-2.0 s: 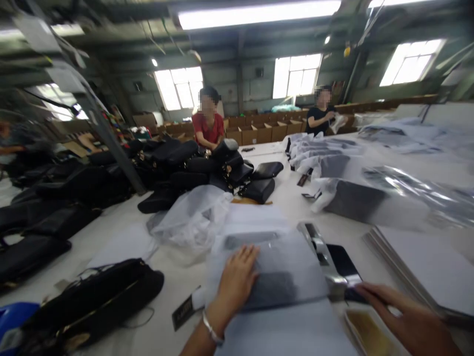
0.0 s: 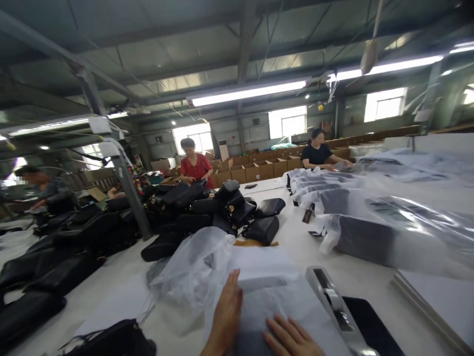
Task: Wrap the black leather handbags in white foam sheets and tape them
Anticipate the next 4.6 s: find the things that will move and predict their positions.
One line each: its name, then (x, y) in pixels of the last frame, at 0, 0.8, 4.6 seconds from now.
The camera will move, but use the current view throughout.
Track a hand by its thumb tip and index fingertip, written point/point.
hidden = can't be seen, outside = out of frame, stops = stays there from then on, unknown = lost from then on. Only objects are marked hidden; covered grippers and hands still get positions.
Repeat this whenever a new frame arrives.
foam-wrapped black handbag: (265, 318) (272, 248) (342, 223)
black leather handbag: (113, 341) hidden (137, 314)
left hand: (239, 291)/(238, 274) (239, 266)/(233, 250) (141, 292)/(139, 283)

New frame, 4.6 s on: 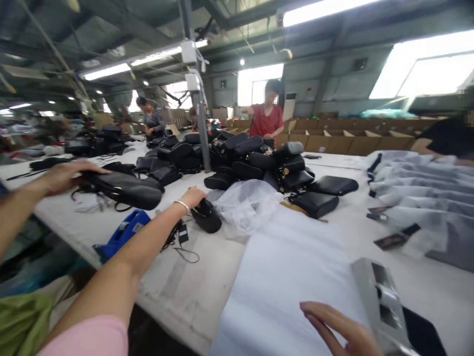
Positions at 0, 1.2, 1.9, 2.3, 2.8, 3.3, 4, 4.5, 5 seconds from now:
black leather handbag: (205, 214) (213, 237) (285, 279) (274, 274) (290, 274) (291, 268) (292, 275) stops
white foam sheet: (285, 292) (285, 292) (285, 292) (285, 292) (285, 292) (285, 292) (285, 292) (285, 292) (298, 252)
left hand: (210, 202)/(208, 197) (202, 247)/(189, 230) unknown
right hand: (308, 322)/(298, 309) (231, 246)/(230, 249) (330, 306)/(319, 298) (324, 297)/(312, 293) (322, 297)/(313, 293) (344, 325)/(329, 310) outside (309, 221)/(306, 217) (310, 218)/(308, 218)

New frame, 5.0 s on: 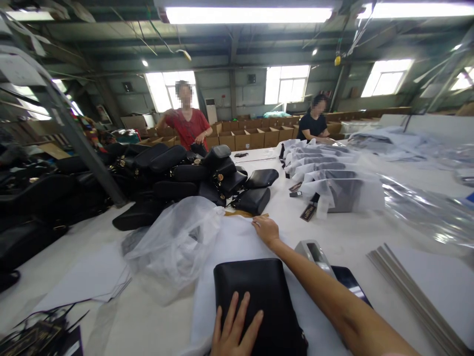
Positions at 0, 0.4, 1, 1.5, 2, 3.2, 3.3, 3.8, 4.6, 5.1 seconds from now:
white foam sheet: (256, 255) (259, 267) (271, 316) (264, 319) (269, 333) (271, 355) outside outside (264, 319) (261, 314)
left hand: (250, 336)/(262, 311) (231, 279)/(237, 251) (239, 279)/(243, 285) (223, 332)/(243, 319) (224, 353)/(239, 335) outside/(261, 328) outside/(260, 325) outside/(258, 321) (242, 307)/(243, 305) (245, 309)/(241, 300)
right hand: (255, 222)/(253, 223) (265, 241)/(261, 239) (279, 295)/(266, 275) (288, 315)/(277, 308) (297, 335)/(281, 326) outside outside (283, 317)/(283, 320) (280, 301)/(271, 289) (268, 293)/(268, 293)

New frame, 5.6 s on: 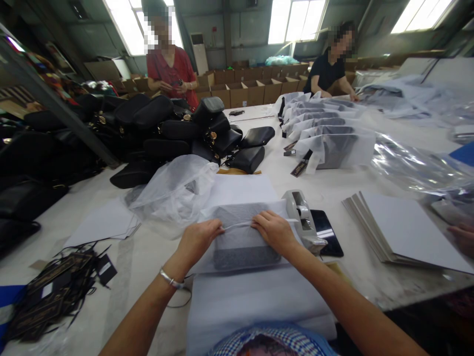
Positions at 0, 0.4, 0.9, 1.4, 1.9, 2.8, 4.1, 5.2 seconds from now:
strip of clear tape: hidden hidden hidden hidden (321, 247) (323, 273) (258, 219) hidden
left hand: (223, 231)/(218, 233) (231, 236)/(239, 227) (241, 245)/(252, 233) stops
right hand: (253, 224)/(254, 225) (253, 224)/(254, 225) (296, 216)/(294, 208) (318, 233)/(314, 233) (320, 233)/(316, 232) (326, 261)/(322, 259) (260, 225)/(262, 225) (316, 231)/(313, 233)

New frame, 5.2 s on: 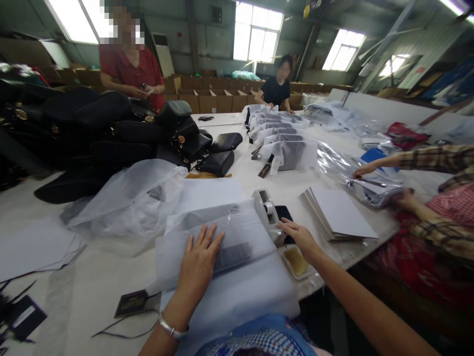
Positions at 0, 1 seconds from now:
strip of clear tape: (276, 225) (288, 241)
right hand: (279, 223)/(277, 225) (295, 244)/(291, 241)

